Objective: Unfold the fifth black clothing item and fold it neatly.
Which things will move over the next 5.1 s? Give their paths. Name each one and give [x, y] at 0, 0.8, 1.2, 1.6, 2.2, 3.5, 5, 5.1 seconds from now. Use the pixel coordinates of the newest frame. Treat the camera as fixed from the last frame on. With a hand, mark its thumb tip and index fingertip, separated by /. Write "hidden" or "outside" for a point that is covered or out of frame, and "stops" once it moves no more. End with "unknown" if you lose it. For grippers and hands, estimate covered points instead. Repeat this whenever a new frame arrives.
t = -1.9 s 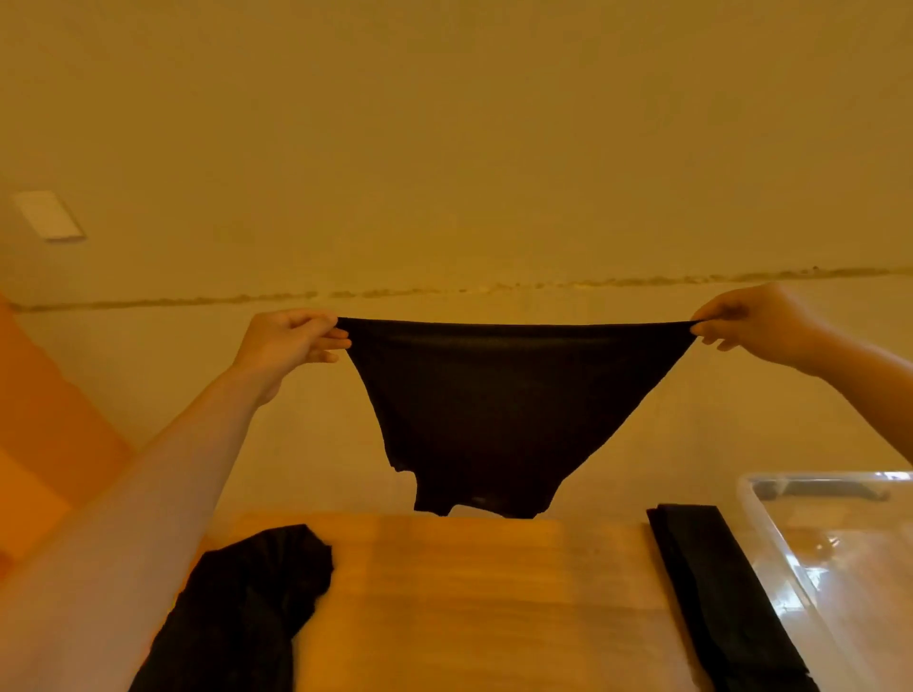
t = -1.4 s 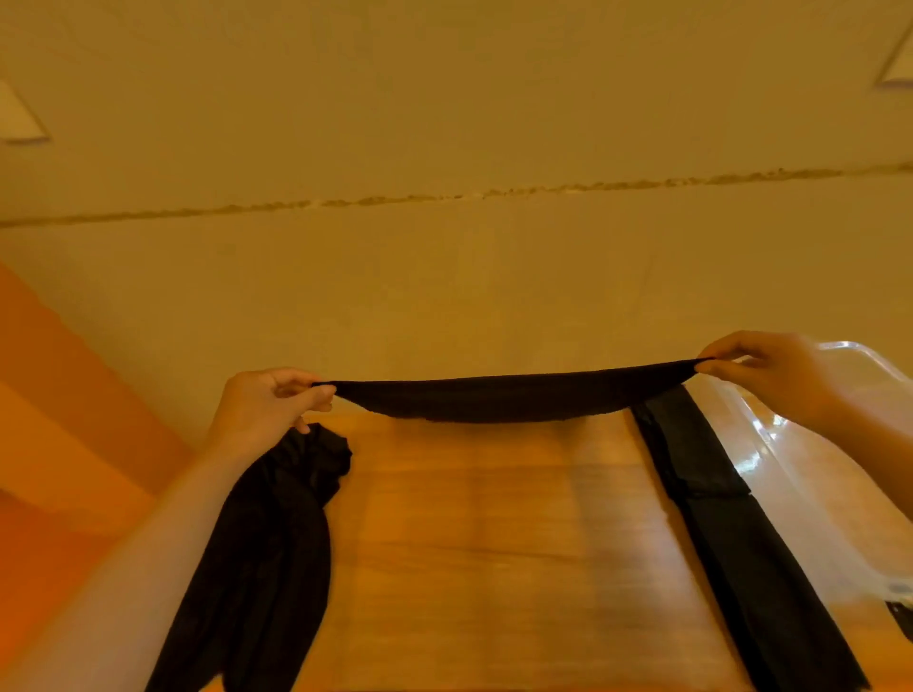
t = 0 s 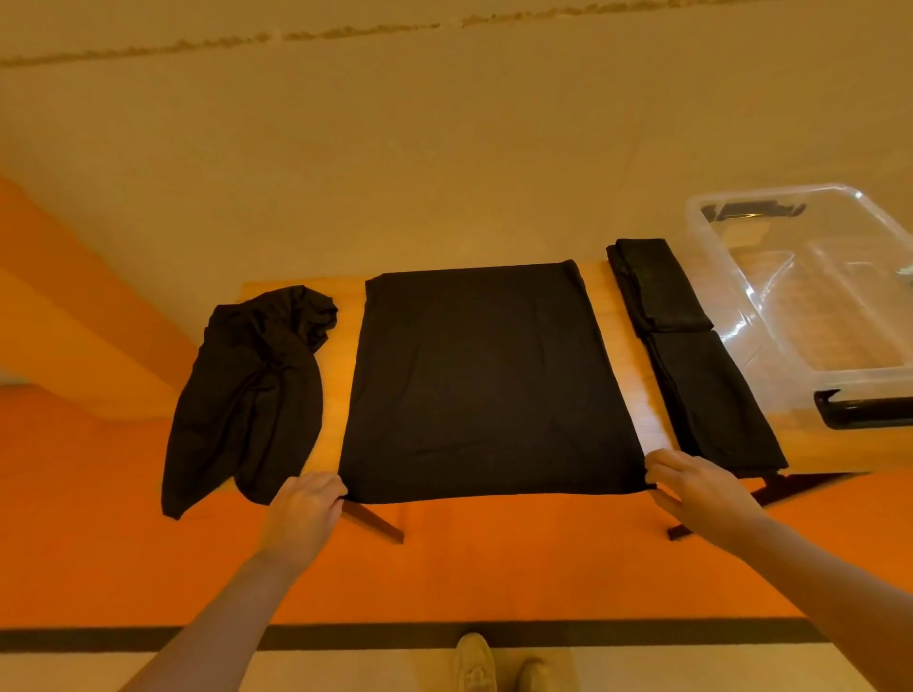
black sleeveless top: [485, 382] [486, 382] [486, 382] [486, 382] [486, 382] [489, 373] [505, 382] [504, 386]
left hand: [338, 522]/[346, 504] [422, 359]/[408, 333] [435, 297]/[422, 277] [432, 300]/[410, 275] [434, 326]/[421, 300] [329, 521]/[366, 466] [373, 470]/[379, 474] [391, 488]/[384, 477]
right hand: [645, 495]/[635, 478] [550, 358]/[554, 330] [518, 293]/[528, 269] [561, 277]/[580, 260] [526, 314]/[538, 291] [660, 493]/[608, 446] [668, 492]/[647, 466] [670, 491]/[648, 466]

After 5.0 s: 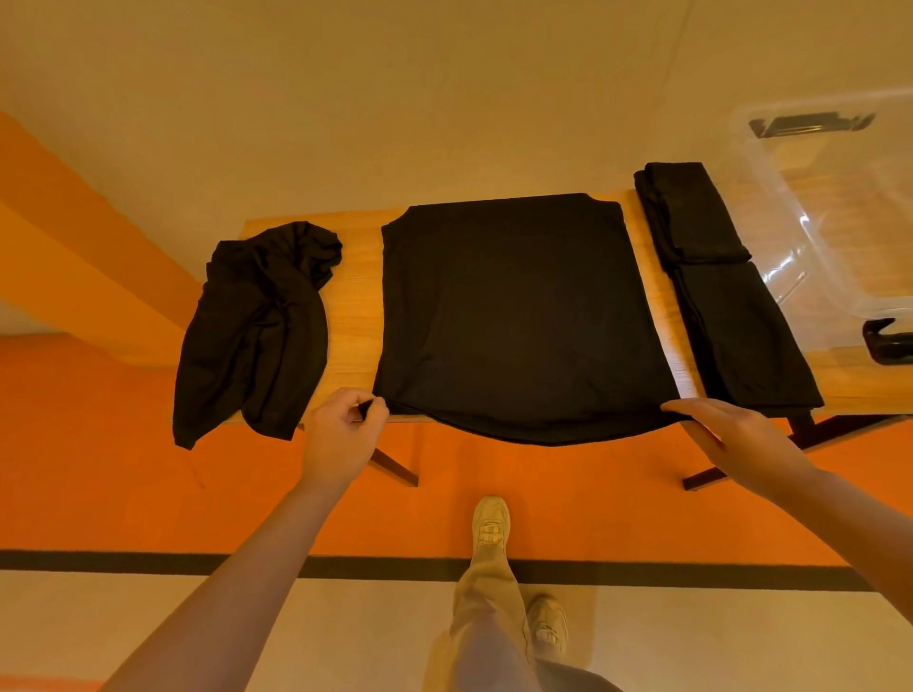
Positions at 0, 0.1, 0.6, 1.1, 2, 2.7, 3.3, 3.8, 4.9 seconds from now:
black sleeveless top: [516, 317] [515, 321] [509, 322] [507, 352] [505, 309] [495, 259] [494, 271] [492, 264] [498, 332]
left hand: [376, 402]/[382, 406] [394, 420]/[387, 409] [336, 465]/[347, 440] [324, 506]/[338, 480] [320, 327]/[324, 315] [375, 171]/[371, 177] [382, 191]/[377, 194] [436, 260]/[423, 237] [420, 370]/[393, 345]
right hand: [687, 431]/[666, 404] [689, 430]/[667, 404] [705, 449]/[690, 425] [734, 491]/[716, 466] [729, 308]/[721, 300] [632, 156]/[637, 163] [598, 176]/[615, 170] [548, 247]/[559, 223] [592, 352]/[606, 324]

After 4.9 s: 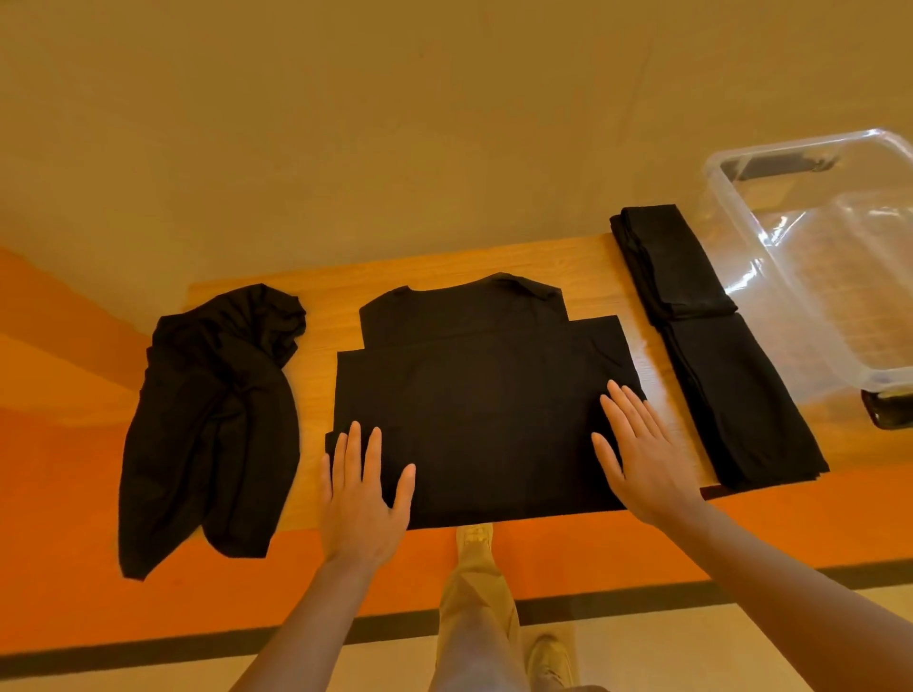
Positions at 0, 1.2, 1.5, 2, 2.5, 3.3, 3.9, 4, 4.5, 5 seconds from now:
black sleeveless top: [488, 407] [486, 383] [486, 383] [490, 382] [490, 382] [469, 323] [468, 338] [469, 345] [481, 342] [481, 342]
left hand: [408, 464]/[374, 430] [431, 317]/[407, 278] [425, 303]/[402, 269] [357, 330]/[352, 321] [353, 330]/[348, 327] [326, 242]/[324, 244] [430, 309]/[414, 281] [425, 320]/[408, 292] [429, 298]/[409, 269] [435, 365]/[416, 328]
right hand: [594, 433]/[602, 392] [534, 262]/[548, 240] [514, 283]/[523, 252] [610, 313]/[599, 288] [601, 303]/[602, 295] [586, 203]/[588, 206] [509, 296]/[515, 269] [518, 306]/[528, 279] [529, 279]/[541, 252] [530, 350]/[537, 314]

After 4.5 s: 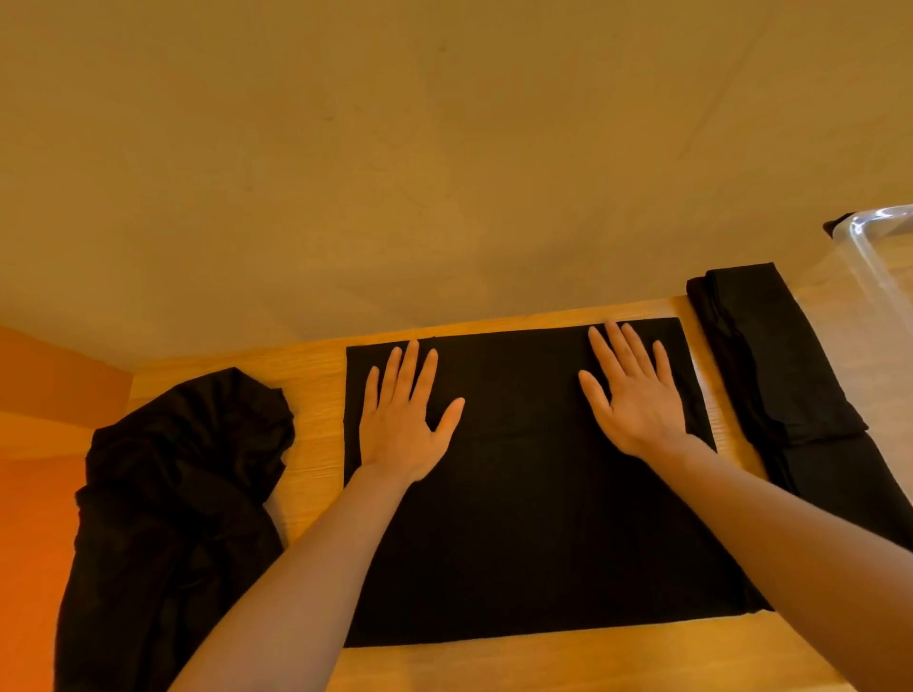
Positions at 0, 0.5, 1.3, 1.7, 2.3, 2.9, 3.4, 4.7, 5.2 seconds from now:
black sleeveless top: [531, 478] [531, 478] [554, 542] [551, 572] [576, 648] [586, 656] [558, 518] [530, 483] [526, 481]
left hand: [456, 397]/[427, 348] [468, 498]/[440, 438] [430, 683]/[401, 596] outside/[373, 664] outside outside/[306, 659] [321, 450]/[324, 435] [534, 481]/[531, 467] [522, 503]/[536, 487]
right hand: [587, 371]/[599, 327] [594, 482]/[599, 425] [709, 669]/[705, 581] outside/[751, 632] outside [883, 668]/[866, 649] [794, 429]/[775, 415] [547, 471]/[533, 472] [537, 492]/[526, 486]

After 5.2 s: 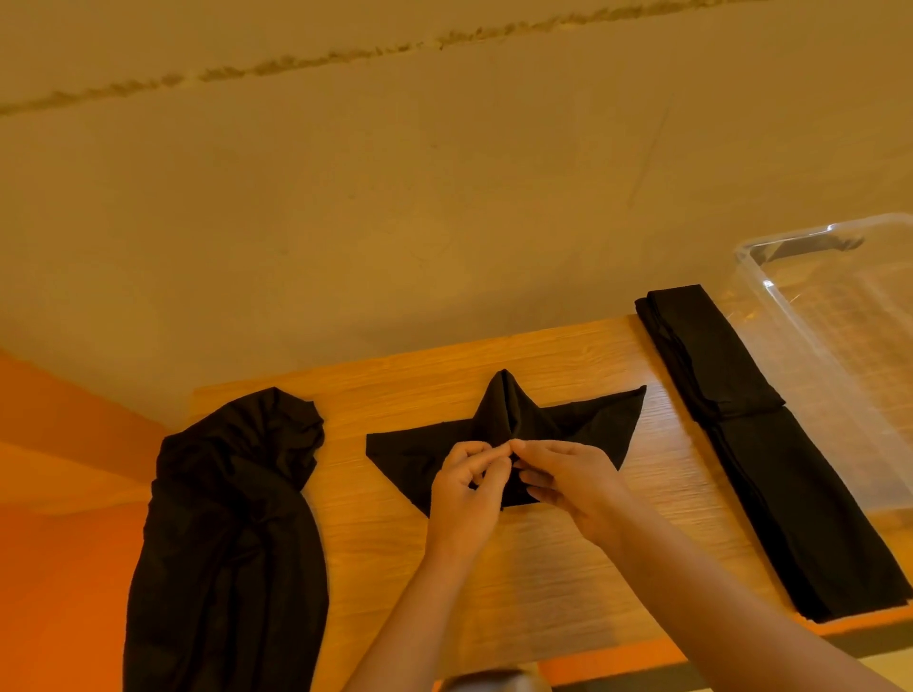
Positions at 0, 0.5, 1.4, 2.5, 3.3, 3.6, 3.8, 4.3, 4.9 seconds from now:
black sleeveless top: [506, 434] [506, 433] [526, 381] [515, 283] [522, 447] [531, 487] stops
left hand: [505, 455]/[515, 441] [509, 390]/[494, 387] [459, 286]/[476, 292] [420, 152]/[416, 149] [473, 561]/[473, 548] [497, 663]/[493, 661] [497, 585]/[490, 553] [528, 555]/[478, 494] [520, 459]/[491, 422]
right hand: [516, 445]/[509, 445] [511, 442]/[506, 435] [614, 398]/[618, 382] [675, 154]/[658, 153] [649, 519]/[634, 512] [664, 619]/[649, 603] [622, 569]/[604, 541] [567, 539]/[578, 472] [537, 473]/[540, 422]

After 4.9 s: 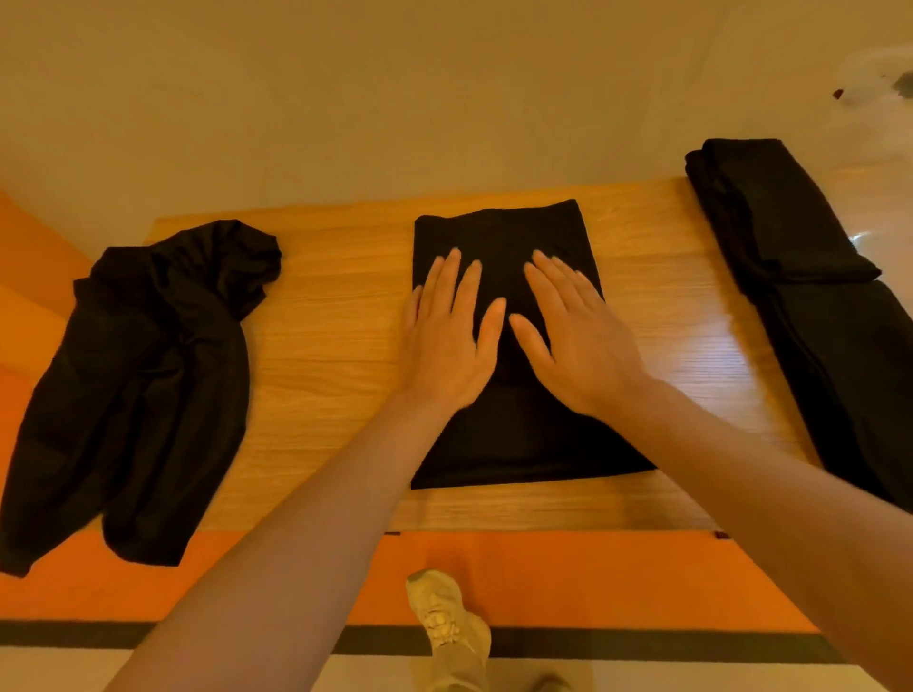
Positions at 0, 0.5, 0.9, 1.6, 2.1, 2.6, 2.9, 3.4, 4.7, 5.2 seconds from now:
black sleeveless top: [508, 350] [508, 350] [508, 350] [508, 350] [525, 372] [529, 407] [534, 397] [529, 363] [530, 359] [530, 375]
left hand: [498, 298]/[470, 258] [478, 279]/[439, 244] [490, 255]/[459, 213] [492, 379]/[491, 328] [469, 535]/[458, 443] [419, 534]/[422, 499] [408, 460]/[408, 439] [435, 343]/[429, 341] [500, 339]/[472, 300] [488, 270]/[478, 263]
right hand: [517, 313]/[533, 264] [529, 264]/[554, 226] [519, 242]/[546, 197] [560, 365]/[551, 320] [600, 529]/[577, 456] [662, 561]/[636, 516] [686, 467]/[668, 436] [626, 355]/[631, 354] [577, 350]/[594, 297] [601, 282]/[603, 261]

